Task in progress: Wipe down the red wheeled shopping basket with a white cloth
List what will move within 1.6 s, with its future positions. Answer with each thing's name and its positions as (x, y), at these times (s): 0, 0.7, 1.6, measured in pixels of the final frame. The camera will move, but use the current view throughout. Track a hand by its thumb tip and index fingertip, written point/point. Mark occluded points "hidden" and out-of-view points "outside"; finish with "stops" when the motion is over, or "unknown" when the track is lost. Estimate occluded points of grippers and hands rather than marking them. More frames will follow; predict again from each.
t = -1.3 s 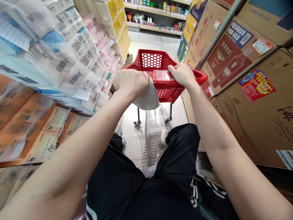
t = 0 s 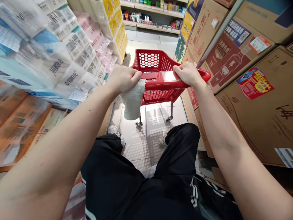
white cloth: (133, 100) (142, 103) (149, 106)
left hand: (140, 73)/(136, 82) (148, 75)/(146, 84) (146, 81)/(148, 89)
right hand: (173, 65)/(176, 76) (159, 66)/(169, 77) (172, 73)/(177, 80)

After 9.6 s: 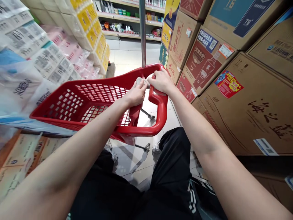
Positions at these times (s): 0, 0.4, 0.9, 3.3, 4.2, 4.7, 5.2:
red wheeled shopping basket: (106, 105) (105, 104) (108, 104) (113, 98) stops
white cloth: (141, 82) (144, 90) (145, 112) hidden (148, 101) hidden hidden
left hand: (147, 94)/(149, 82) (147, 90)/(143, 82) (143, 108)/(141, 106) unknown

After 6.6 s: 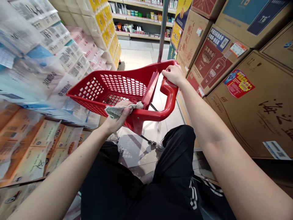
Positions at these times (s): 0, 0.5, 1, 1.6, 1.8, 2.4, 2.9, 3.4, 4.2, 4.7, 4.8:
white cloth: (120, 110) (128, 107) (133, 107) (133, 102) (138, 104) (137, 105) (136, 107) (136, 110) (140, 109) (125, 108) (130, 108)
left hand: (130, 110)/(137, 110) (135, 104)/(136, 108) (142, 107)/(143, 102) (119, 89)/(147, 100) (137, 93)/(148, 99) (137, 106)/(139, 101) (138, 106)/(140, 102) (131, 107)/(140, 98) (138, 106)/(140, 100) (122, 104)/(124, 100) (127, 106)/(129, 101)
right hand: (163, 71)/(164, 73) (162, 67)/(166, 68) (153, 77)/(160, 70) (158, 77)/(161, 71) (154, 75)/(159, 70) (156, 74)/(160, 70) (156, 76)/(161, 69) (160, 73)/(165, 71) (157, 75)/(161, 68) stops

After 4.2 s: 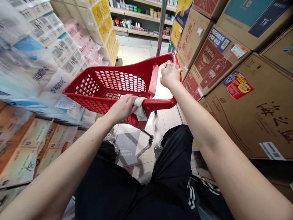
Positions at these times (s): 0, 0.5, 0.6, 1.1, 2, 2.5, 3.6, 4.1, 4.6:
red wheeled shopping basket: (125, 90) (124, 91) (125, 91) (124, 91) (125, 91) (129, 93) (131, 90) (134, 94) (139, 96)
white cloth: (140, 109) (123, 107) (128, 108) (117, 108) (137, 109) (150, 104) (144, 105) (134, 110) (144, 111)
left hand: (138, 106)/(140, 100) (121, 103)/(123, 99) (125, 105)/(128, 100) (114, 105)/(118, 102) (134, 105)/(136, 102) (147, 100)/(147, 98) (142, 101)/(141, 101) (130, 107)/(130, 106) (148, 109)/(143, 110)
right hand: (157, 75)/(161, 67) (155, 76)/(162, 68) (156, 76)/(163, 68) (157, 77)/(162, 68) (159, 76)/(162, 72) (159, 81)/(161, 83) (160, 84)/(164, 78) (162, 85)/(166, 80) (168, 84)/(171, 77)

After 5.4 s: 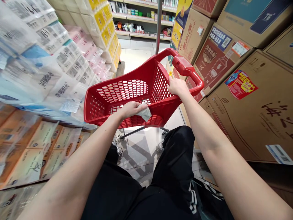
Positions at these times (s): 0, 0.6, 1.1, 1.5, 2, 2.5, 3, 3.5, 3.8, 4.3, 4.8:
white cloth: (145, 114) (147, 111) (145, 110) (150, 112) (151, 113) (135, 118) (133, 118) (136, 120) (136, 120) (137, 119) (133, 121)
left hand: (148, 107)/(142, 114) (148, 105)/(145, 112) (146, 102)/(146, 109) (150, 111)/(149, 103) (149, 110)/(147, 110) (134, 114)/(132, 115) (133, 114)/(130, 114) (142, 114)/(137, 113) (141, 114)/(137, 112) (141, 114)/(137, 113) (134, 118)/(133, 117)
right hand: (168, 85)/(170, 79) (169, 84)/(170, 79) (169, 84)/(171, 78) (170, 85)/(172, 78) (170, 85)/(172, 77) (169, 85)/(171, 79) (170, 88)/(170, 76) (170, 87)/(172, 73) (165, 87)/(173, 74) (156, 90)/(160, 85) (158, 91)/(161, 88)

